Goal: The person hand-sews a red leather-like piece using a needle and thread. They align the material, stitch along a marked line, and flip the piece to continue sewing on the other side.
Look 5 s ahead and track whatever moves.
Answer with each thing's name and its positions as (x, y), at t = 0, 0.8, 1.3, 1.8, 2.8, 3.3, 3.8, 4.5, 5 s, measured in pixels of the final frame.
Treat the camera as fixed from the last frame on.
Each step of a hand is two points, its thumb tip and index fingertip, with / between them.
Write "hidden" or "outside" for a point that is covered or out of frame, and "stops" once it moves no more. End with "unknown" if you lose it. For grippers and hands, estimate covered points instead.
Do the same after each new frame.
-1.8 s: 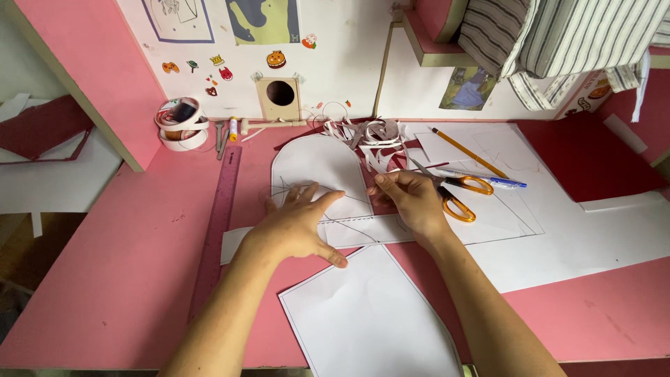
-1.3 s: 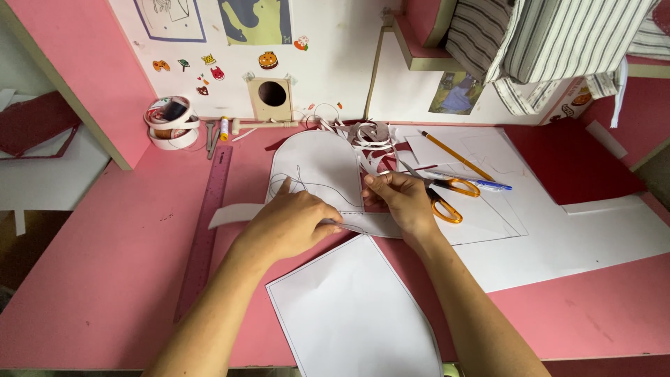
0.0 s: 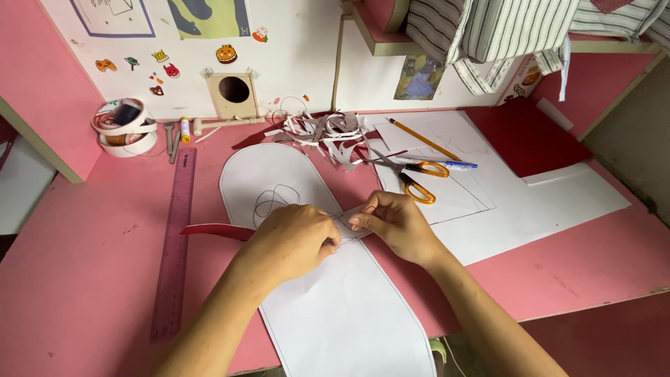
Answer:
rounded red-and-white leather panel with stitched-on strip: (281, 197) (282, 201) (280, 201) (281, 199) (282, 198) (288, 213) (289, 219) stops
plain rounded red-and-white leather panel: (343, 314) (344, 320) (345, 317) (344, 315) (346, 323) (354, 340) (360, 346) (360, 346) (365, 360)
sewing needle with dark thread: (354, 217) (348, 226) (347, 226) (348, 225) (344, 226) (348, 228) (349, 230) stops
left hand: (329, 248)/(319, 254) (324, 244)/(310, 256) (322, 239)/(310, 254) (321, 240)/(308, 252) (328, 236)/(316, 245) (329, 249)/(327, 251) (336, 254)/(331, 255) (333, 253)/(332, 256) outside/(336, 333)
right hand: (349, 220)/(354, 220) (347, 226)/(354, 227) (348, 226)/(354, 227) (350, 223)/(356, 226) (344, 227)/(351, 228) (349, 231)/(344, 231) (351, 230)/(344, 232) (349, 232)/(342, 233) (354, 233)/(351, 234)

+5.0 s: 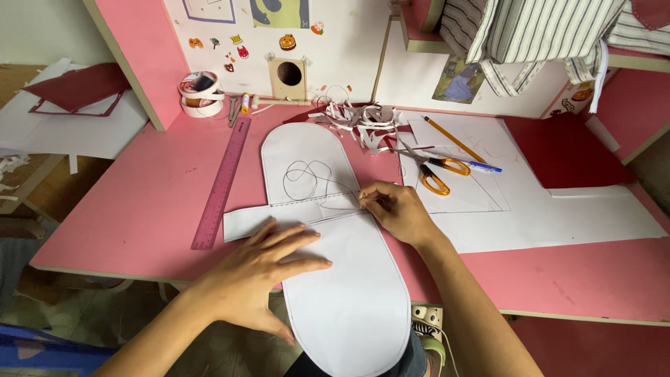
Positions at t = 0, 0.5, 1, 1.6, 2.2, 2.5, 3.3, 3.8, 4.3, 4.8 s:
rounded red-and-white leather panel with stitched-on strip: (310, 180) (308, 179) (308, 178) (307, 178) (309, 176) (311, 176) stops
plain rounded red-and-white leather panel: (345, 288) (337, 288) (354, 279) (364, 270) (336, 285) (341, 283) (355, 260) (355, 262) (324, 283) (319, 279)
left hand: (291, 347)/(328, 267) (283, 224)/(312, 220) (296, 214)/(308, 217) (296, 217)/(304, 220) (295, 215)/(303, 224) (295, 215)/(303, 218) (304, 200)/(321, 192) (308, 199)/(322, 193) (290, 214)/(299, 215) (284, 204)/(298, 211)

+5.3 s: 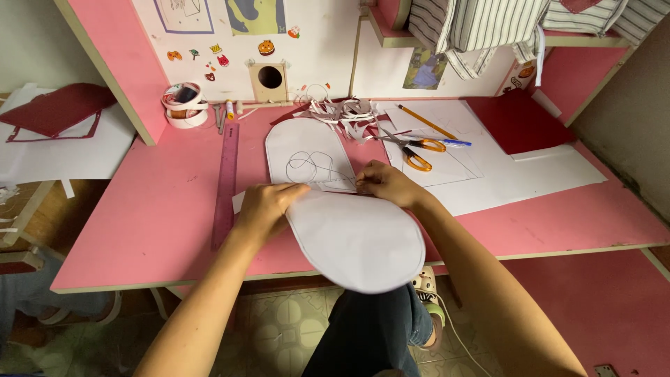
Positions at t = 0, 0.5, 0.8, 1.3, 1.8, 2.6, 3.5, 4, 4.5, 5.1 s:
rounded red-and-white leather panel with stitched-on strip: (310, 165) (339, 163) (327, 185) (355, 254) (363, 309) (351, 301) (352, 304) (365, 299) (372, 292) (380, 300)
plain rounded red-and-white leather panel: (358, 239) (336, 78) outside (358, 28) (355, 120) (354, 185) (354, 187) (374, 188) (373, 180) (368, 181)
sewing needle with dark thread: (357, 182) hidden hidden hidden hidden (393, 215) (386, 206) (237, 117) (280, 137) (363, 161)
left hand: (293, 198)/(304, 194) (306, 154)/(297, 135) (321, 143)/(306, 99) (333, 186)/(330, 130) (349, 224)/(340, 184) (388, 216)/(391, 212) (387, 214)/(388, 217) (231, 110)/(232, 113) (279, 141)/(281, 152) (363, 162)/(368, 163)
right hand: (361, 189)/(357, 187) (409, 150)/(411, 134) (422, 141)/(438, 112) (452, 192)/(450, 183) (431, 213)/(425, 216) (396, 221)/(396, 222) (392, 220)/(389, 217) (418, 217)/(418, 215) (411, 211)/(413, 212) (361, 182)/(354, 159)

